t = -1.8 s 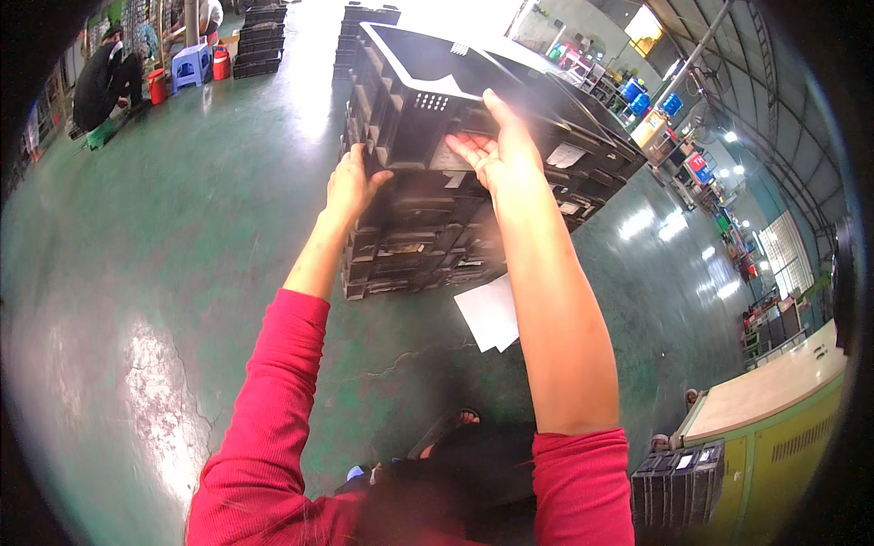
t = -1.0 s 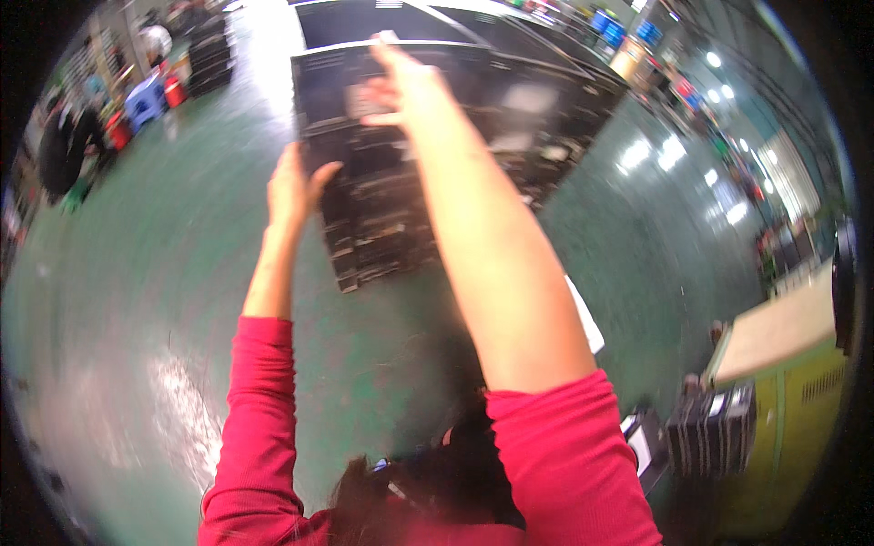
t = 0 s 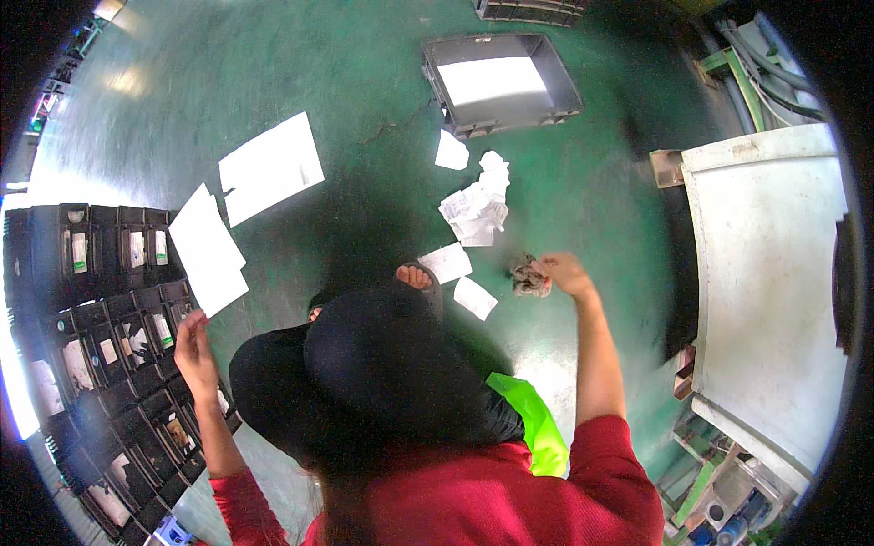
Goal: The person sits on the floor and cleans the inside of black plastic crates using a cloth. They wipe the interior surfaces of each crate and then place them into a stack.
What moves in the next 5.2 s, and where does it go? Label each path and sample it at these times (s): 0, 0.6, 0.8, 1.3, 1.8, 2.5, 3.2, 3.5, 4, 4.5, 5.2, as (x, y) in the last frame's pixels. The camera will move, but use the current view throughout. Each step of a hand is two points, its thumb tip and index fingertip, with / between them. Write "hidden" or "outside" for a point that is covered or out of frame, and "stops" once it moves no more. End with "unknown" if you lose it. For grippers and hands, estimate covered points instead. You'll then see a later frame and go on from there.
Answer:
black plastic crate: (500, 85) (500, 85) (496, 77) (313, 107) (272, 195) (317, 198) (336, 200) (325, 199) (319, 197) (331, 144) (426, 129)
gray cleaning cloth: (530, 276) (308, 202) (310, 253) (343, 270) (343, 270) (343, 270) (343, 270) (343, 270) (343, 270) (343, 270) (323, 261)
white paper liner sheet: (492, 79) (492, 79) (492, 79) (492, 79) (492, 79) (492, 79) (341, 206) (327, 208) (187, 233) (209, 271) (209, 271)
left hand: (200, 325)/(200, 313) (315, 208)/(312, 196) (307, 247)/(309, 248) (227, 161)/(201, 152) (242, 276)/(245, 270) (268, 247)/(259, 232) (276, 232)/(251, 219) (266, 225)/(234, 206) (176, 270)/(173, 278) (259, 284)/(250, 272) (298, 264)/(303, 261)
right hand: (532, 270)/(536, 272) (433, 123)/(460, 100) (458, 121)/(472, 110) (345, 67)/(367, 63) (251, 182)/(238, 173) (328, 159)/(325, 151) (356, 172)/(345, 155) (341, 162)/(342, 160) (377, 221)/(358, 196) (402, 145)/(409, 145) (496, 144)/(478, 145)

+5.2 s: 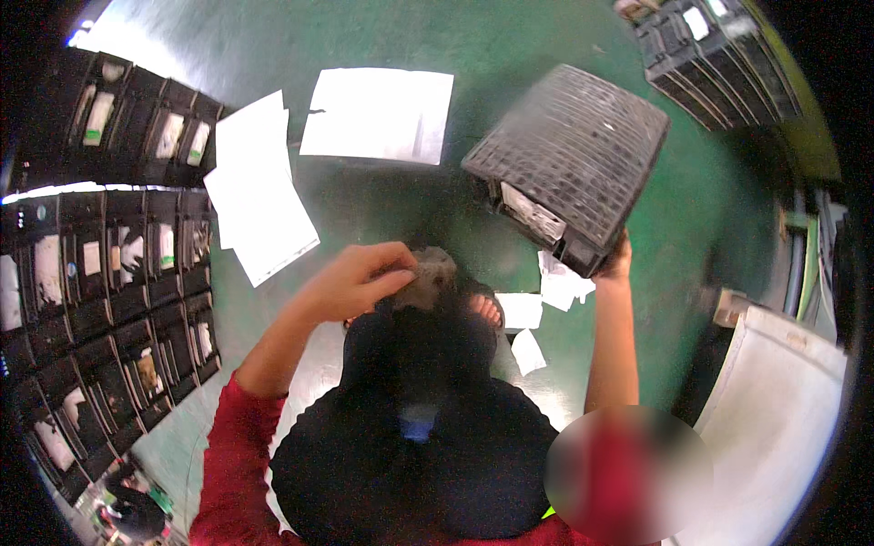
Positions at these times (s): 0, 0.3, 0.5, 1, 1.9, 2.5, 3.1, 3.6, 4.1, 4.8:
black plastic crate: (567, 167) (607, 142) (551, 125) (453, 172) (461, 178) (466, 222) (465, 226) (467, 234) stops
gray cleaning cloth: (426, 277) (409, 327) (405, 324) (213, 434) (557, 142) (453, 207) (492, 175) (533, 179) (525, 265) (510, 227)
left hand: (396, 269)/(401, 264) (389, 310)/(395, 304) (345, 324)/(348, 317) unknown
right hand: (624, 222)/(604, 210) (687, 197)/(659, 188) (612, 193)/(630, 177) (483, 251)/(484, 239) (579, 80)/(567, 81) (456, 201)/(467, 186) (468, 182)/(475, 173) (512, 178)/(518, 178) (511, 281)/(511, 280) (486, 238)/(494, 223)

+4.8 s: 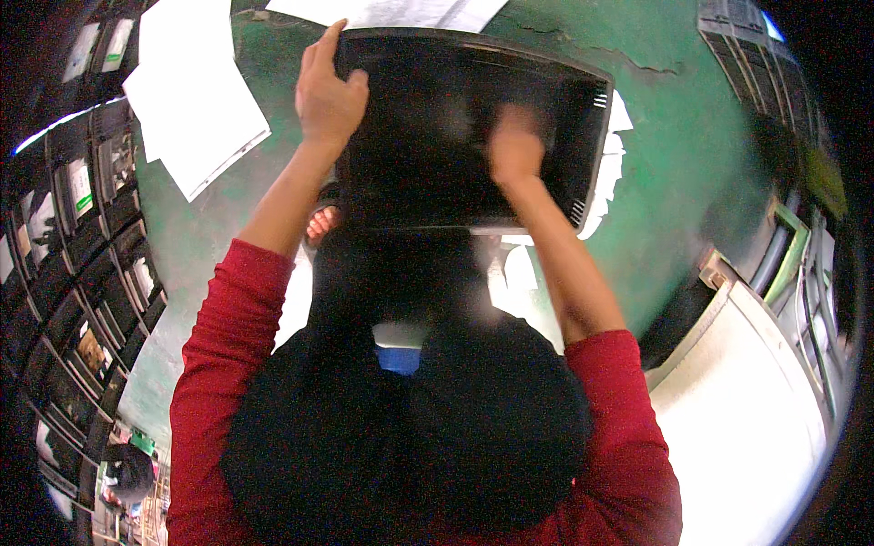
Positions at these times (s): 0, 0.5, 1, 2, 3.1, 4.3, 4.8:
gray cleaning cloth: (516, 126) (536, 100) (477, 121) (462, 114) (456, 132) (387, 180) (432, 197)
left hand: (355, 69)/(345, 21) (358, 69)/(348, 21) (359, 69)/(349, 21) (363, 57)/(349, 16) (353, 37)/(348, 24) (358, 79)/(340, 61) (360, 78)/(339, 60)
right hand: (486, 133)/(498, 117) (518, 105)/(535, 89) (511, 131)/(512, 116) (374, 94)/(375, 75) (423, 184)/(417, 181) (385, 193)/(385, 188) (440, 218)/(431, 209)

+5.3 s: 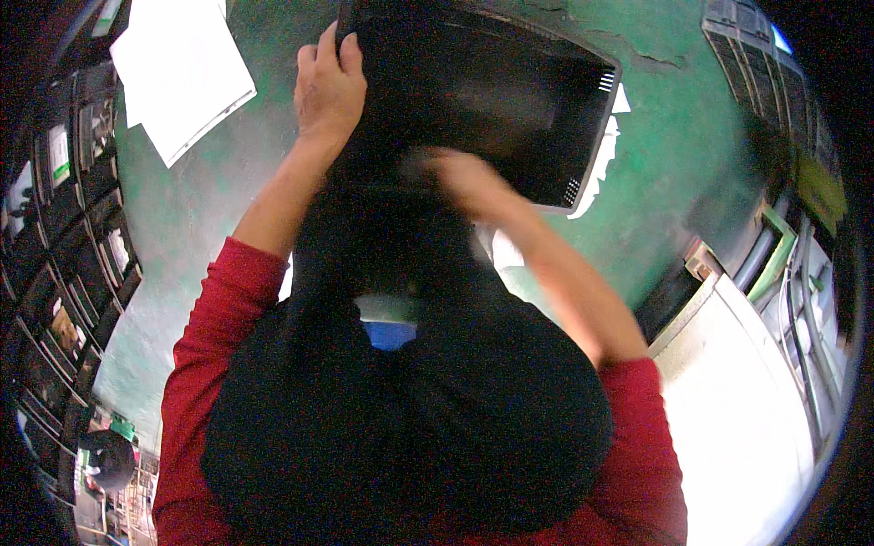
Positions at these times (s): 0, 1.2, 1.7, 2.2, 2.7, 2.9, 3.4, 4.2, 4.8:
black plastic crate: (471, 106) (464, 85) (464, 94) (478, 104) (478, 100) (480, 97) (482, 89) (470, 103) (475, 106)
gray cleaning cloth: (417, 167) (376, 130) (450, 152) (483, 166) (415, 95) (415, 105) (465, 146) (392, 132) (377, 170)
left hand: (352, 40)/(331, 24) (376, 41)/(357, 35) (377, 38)/(359, 31) (389, 58)/(372, 42) (392, 61)/(374, 40) (391, 63)/(372, 43) (413, 30)/(388, 5) (362, 60)/(330, 48) (363, 57)/(342, 42)
right hand: (436, 183)/(422, 177) (367, 160)/(374, 154) (452, 171)/(448, 148) (480, 174)/(478, 160) (407, 106)/(403, 86) (431, 96)/(422, 86) (477, 148)/(469, 142) (376, 161)/(381, 159) (387, 199)/(391, 189)

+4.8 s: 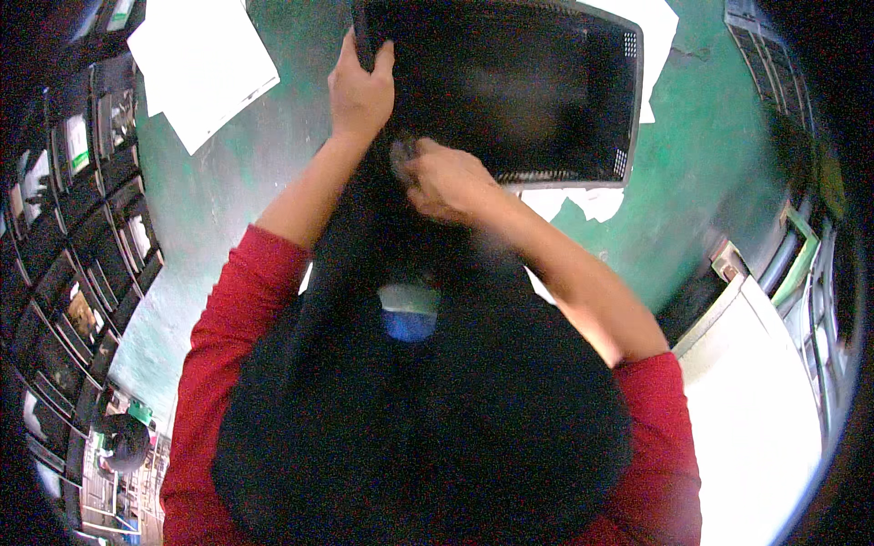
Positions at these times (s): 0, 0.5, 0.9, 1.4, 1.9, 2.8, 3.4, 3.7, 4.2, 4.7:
black plastic crate: (503, 93) (501, 98) (501, 99) (502, 92) (503, 95) (443, 37) (394, 16) (491, 18) (491, 18) (478, 14)
gray cleaning cloth: (404, 157) (406, 161) (574, 152) (566, 146) (583, 143) (544, 51) (491, 8) (693, 23) (748, 99) (632, 26)
white paper liner sheet: (203, 75) (203, 75) (203, 75) (203, 75) (203, 75) (203, 75) (149, 42) outside (468, 45) (461, 53)
left hand: (387, 43)/(366, 29) (389, 43)/(368, 29) (379, 53)/(355, 26) (380, 55)/(358, 31) (382, 55)/(361, 31) (328, 74)/(284, 63) (166, 89)/(161, 79) (383, 53)/(420, 14) (426, 111)/(445, 80) (339, 97)/(296, 69)
right hand: (414, 186)/(419, 176) (426, 174)/(416, 168) (570, 169)/(555, 160) (584, 167)/(567, 155) (597, 166)/(596, 163) (579, 74)/(561, 51) (542, 29)/outside (733, 69)/(737, 54) (783, 134)/(789, 129) (577, 18)/(599, 13)

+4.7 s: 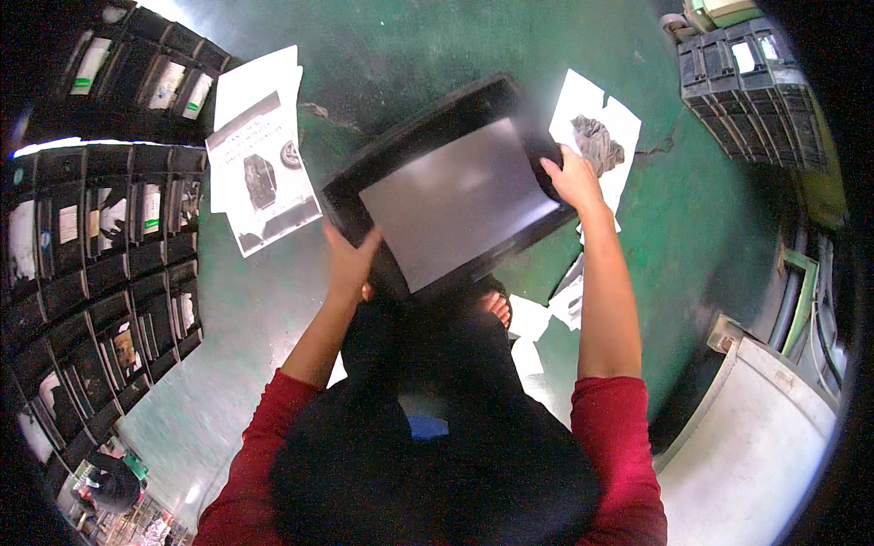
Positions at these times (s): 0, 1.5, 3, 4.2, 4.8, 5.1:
short stack of black crates: (748, 93) (748, 93) (748, 93) (762, 144) (758, 163) (750, 189)
left hand: (367, 236)/(336, 209) outside (261, 260)/(243, 227) (508, 148)/(486, 92) (481, 135)/(483, 87) (459, 108)/(461, 83)

